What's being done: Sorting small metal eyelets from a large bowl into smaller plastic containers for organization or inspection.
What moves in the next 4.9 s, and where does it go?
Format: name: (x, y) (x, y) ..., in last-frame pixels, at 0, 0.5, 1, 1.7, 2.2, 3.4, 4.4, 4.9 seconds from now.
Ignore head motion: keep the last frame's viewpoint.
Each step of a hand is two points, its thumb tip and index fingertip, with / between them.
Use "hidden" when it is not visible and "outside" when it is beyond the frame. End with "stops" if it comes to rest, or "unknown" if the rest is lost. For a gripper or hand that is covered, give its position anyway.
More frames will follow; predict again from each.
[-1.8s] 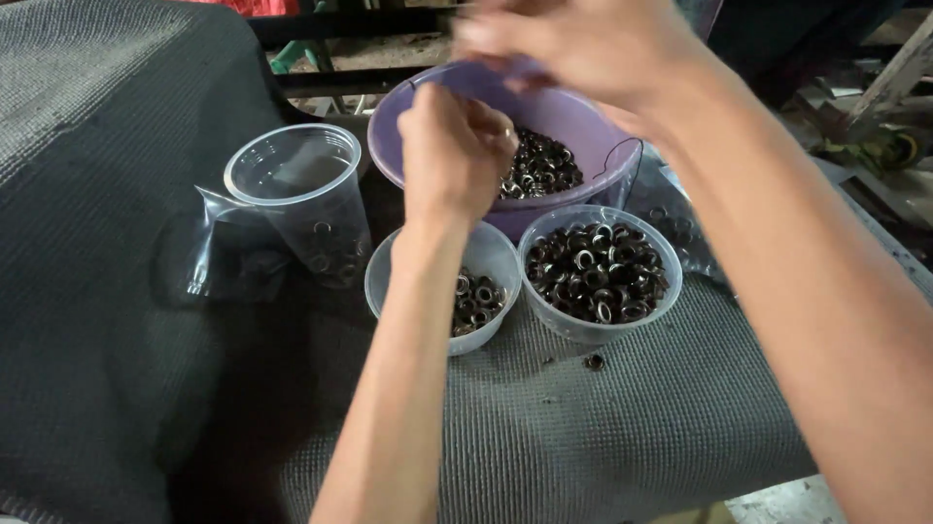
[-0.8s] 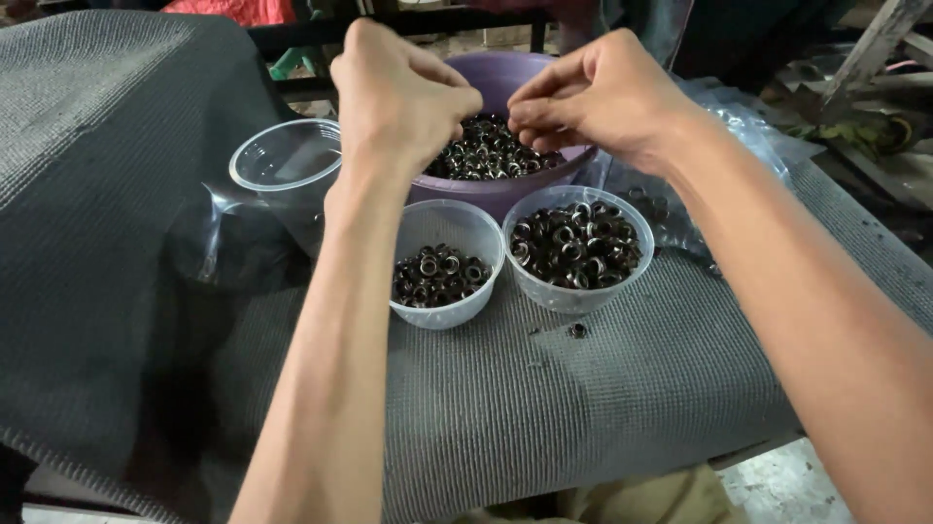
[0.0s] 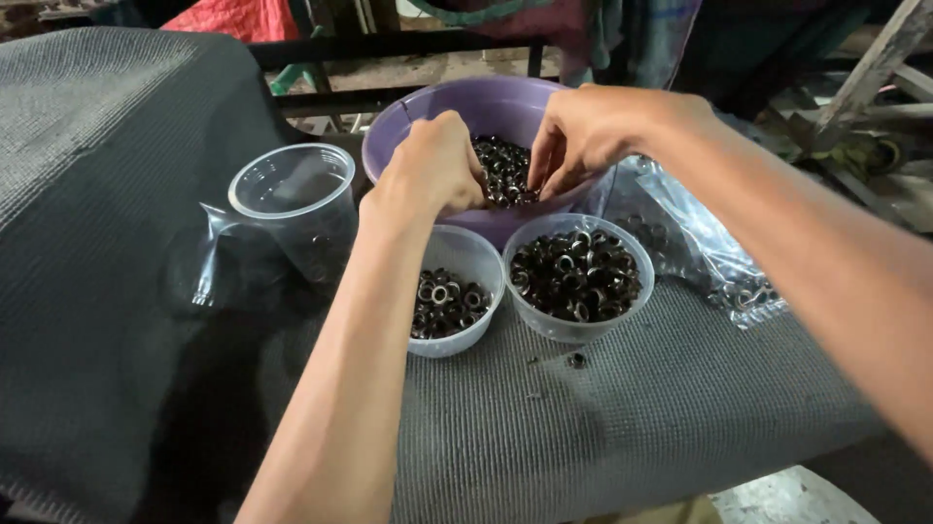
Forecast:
small metal eyelet: hidden hidden hidden hidden (511, 117) (505, 124) (453, 65) hidden
left hand: (463, 205)/(484, 189) (454, 205)/(463, 200) (481, 199)/(481, 198) (486, 181)/(495, 148) (527, 125)/(510, 136) (485, 132)/(498, 125) (452, 60)/(420, 76) (336, 163)/(346, 158)
right hand: (543, 204)/(531, 195) (525, 203)/(526, 201) (509, 197)/(521, 179) (513, 169)/(515, 158) (512, 127)/(512, 122) (502, 134)/(505, 130) (475, 60)/(466, 63) (664, 300)/(657, 283)

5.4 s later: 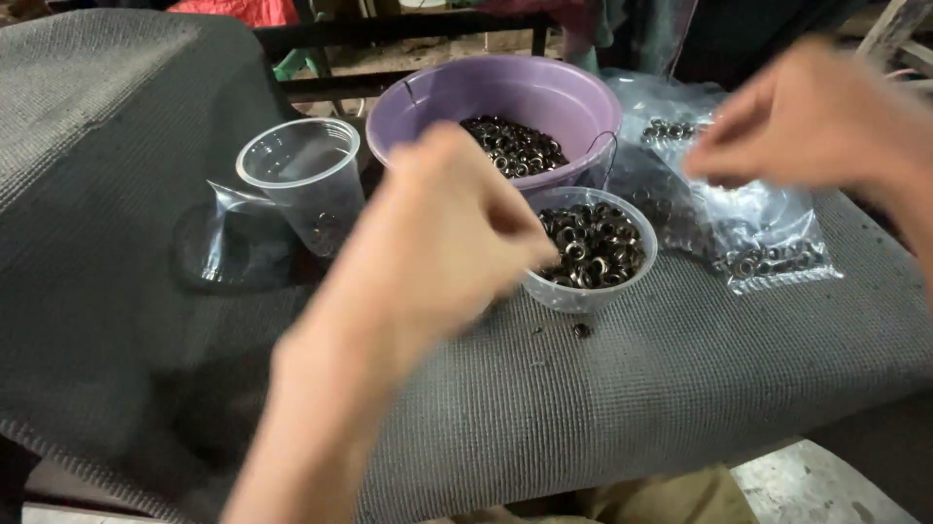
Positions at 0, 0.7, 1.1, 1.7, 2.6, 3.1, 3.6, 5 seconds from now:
small metal eyelet: hidden hidden hidden hidden (500, 108) (507, 88) hidden hidden
left hand: (552, 253)/(560, 274) (545, 339)/(571, 334) (559, 342)/(562, 343) (461, 149)/(473, 140) (501, 107)/(493, 101) (492, 101)/(489, 96) (436, 172)/(444, 134) (513, 139)/(447, 189)
right hand: (684, 173)/(693, 165) (519, 138)/(523, 133) (523, 144)/(526, 144) (520, 147)/(525, 143) (500, 124)/(497, 115) (513, 96)/(512, 97) (540, 147)/(545, 146) (601, 131)/(607, 95)

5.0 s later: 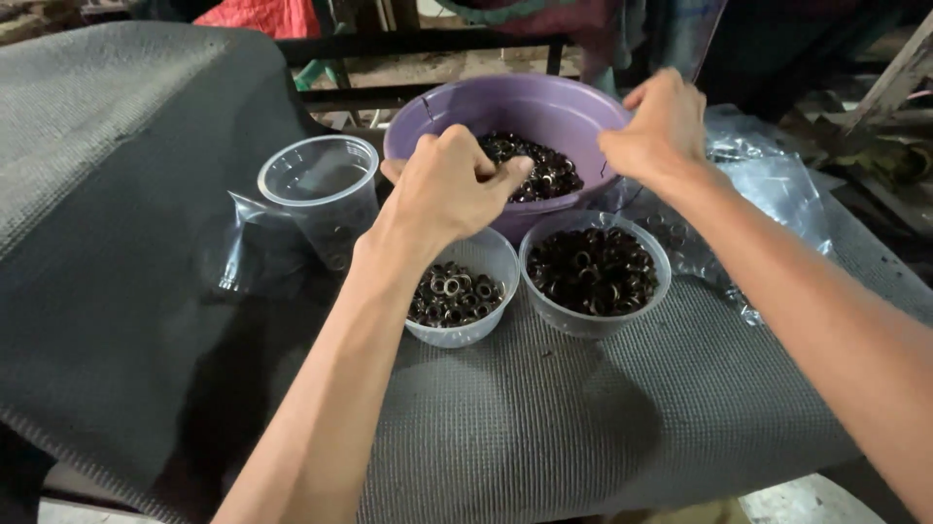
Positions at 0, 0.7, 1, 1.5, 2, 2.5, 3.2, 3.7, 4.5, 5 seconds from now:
purple plastic bowl: (510, 151) (517, 99) (531, 87) (531, 82) (521, 93) (514, 113) (519, 77) (506, 116) (508, 142) (510, 142)
left hand: (530, 164)/(463, 213) (512, 178)/(481, 223) (509, 187)/(486, 222) (500, 179)/(489, 209) (485, 182)/(479, 208) (492, 151)/(492, 154) (468, 142)/(471, 170) (468, 166)/(460, 176) (490, 179)/(502, 174) (487, 192)/(493, 185)
right hand: (617, 154)/(624, 119) (643, 113)/(650, 118) (644, 101)/(669, 102) (642, 102)/(665, 104) (637, 110)/(648, 115) (621, 126)/(629, 128) (632, 108)/(641, 110) (611, 124)/(651, 108) (601, 130)/(612, 134) (610, 132)/(617, 144)

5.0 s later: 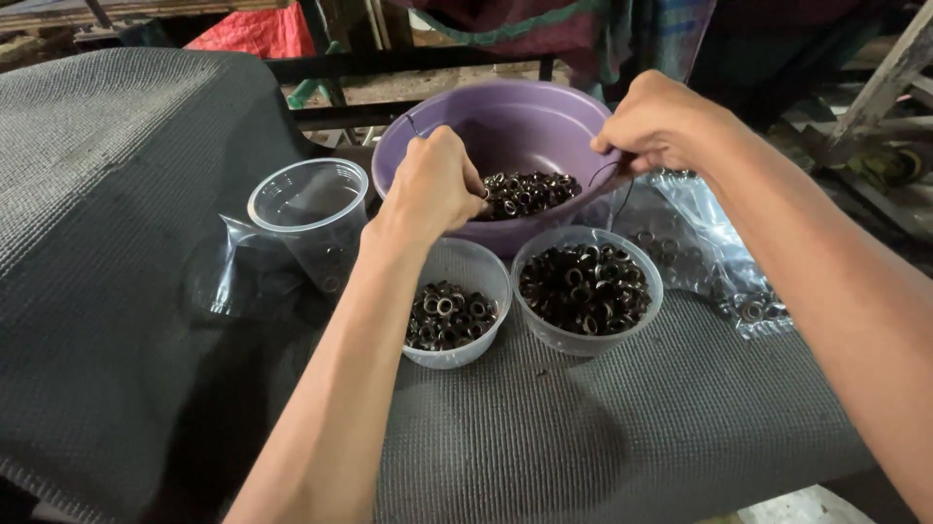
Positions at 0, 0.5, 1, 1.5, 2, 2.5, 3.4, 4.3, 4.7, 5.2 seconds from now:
left hand: (476, 211)/(481, 204) (470, 208)/(482, 202) (461, 200)/(484, 191) (493, 194)/(480, 186) (434, 199)/(472, 184) (525, 170)/(501, 156) (482, 140)/(486, 137) (406, 134)/(415, 130) (425, 199)/(475, 194) (510, 164)/(496, 146)
right hand: (597, 149)/(605, 160) (584, 147)/(632, 142) (501, 195)/(488, 193) (518, 149)/(517, 150) (511, 211)/(504, 215) (507, 157)/(503, 153) (493, 151)/(498, 150) (513, 172)/(507, 164) (502, 208)/(476, 224) (507, 153)/(497, 145)

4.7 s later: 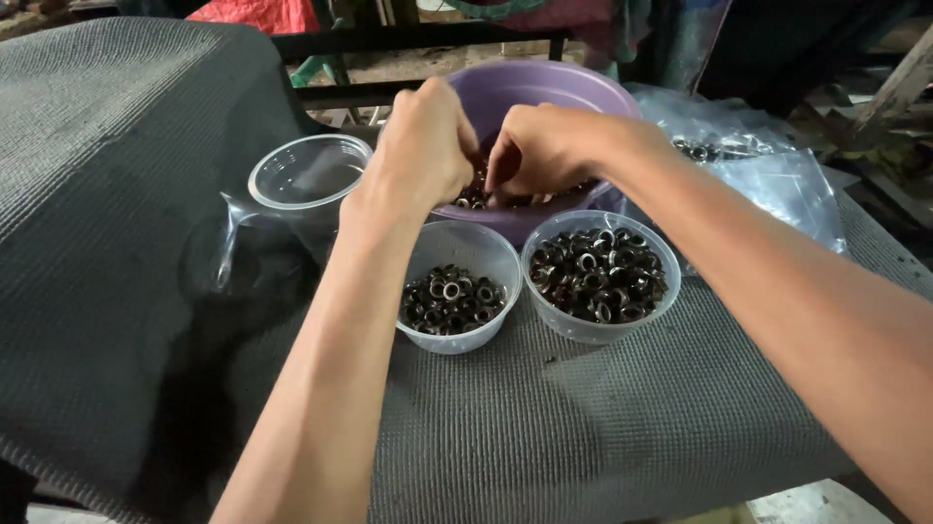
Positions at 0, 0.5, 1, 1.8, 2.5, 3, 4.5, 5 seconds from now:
left hand: (432, 177)/(484, 172) (521, 139)/(507, 121) (504, 120)/(501, 113) (446, 77)/(457, 64) (525, 138)/(522, 111) (535, 134)/(521, 106) (499, 132)/(501, 130) (496, 116)/(496, 115)
right hand: (512, 188)/(484, 204) (519, 128)/(508, 120) (530, 123)/(522, 102) (517, 135)/(517, 123) (515, 114)/(511, 116) (525, 129)/(519, 133) (531, 165)/(515, 169) (508, 136)/(507, 121)

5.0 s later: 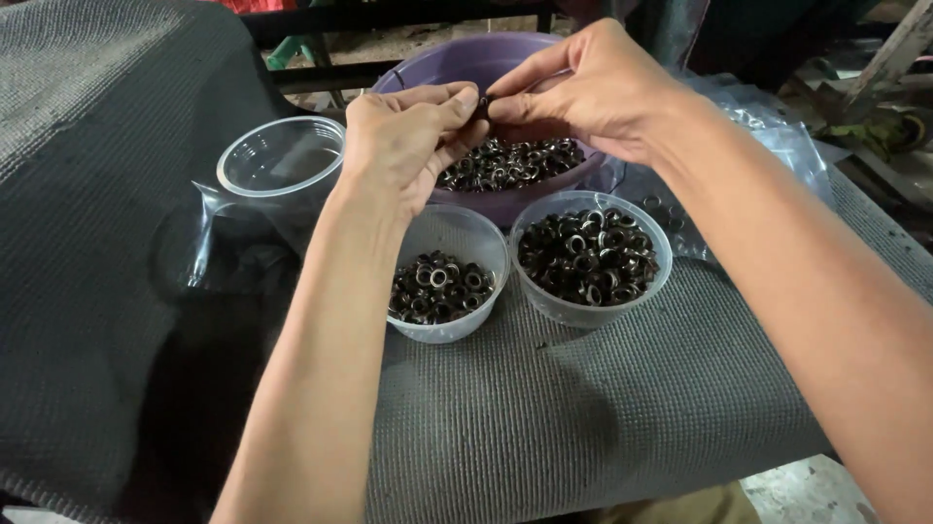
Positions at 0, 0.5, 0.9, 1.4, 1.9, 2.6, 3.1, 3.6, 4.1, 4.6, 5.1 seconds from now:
left hand: (477, 93)/(477, 93) (485, 108)/(481, 86) (484, 107)/(478, 88) (496, 111)/(483, 85) (442, 143)/(442, 101) (487, 109)/(485, 119) (472, 79)/(475, 94) (474, 82)/(465, 108) (494, 102)/(494, 98) (468, 116)/(466, 122) (446, 109)/(478, 104)
right hand: (490, 114)/(489, 98) (510, 107)/(502, 92) (509, 105)/(494, 88) (507, 101)/(500, 96) (534, 139)/(530, 117) (512, 149)/(501, 130) (468, 127)/(470, 101) (507, 91)/(506, 81) (506, 76)/(505, 71) (464, 70)/(461, 60) (475, 98)/(477, 95)

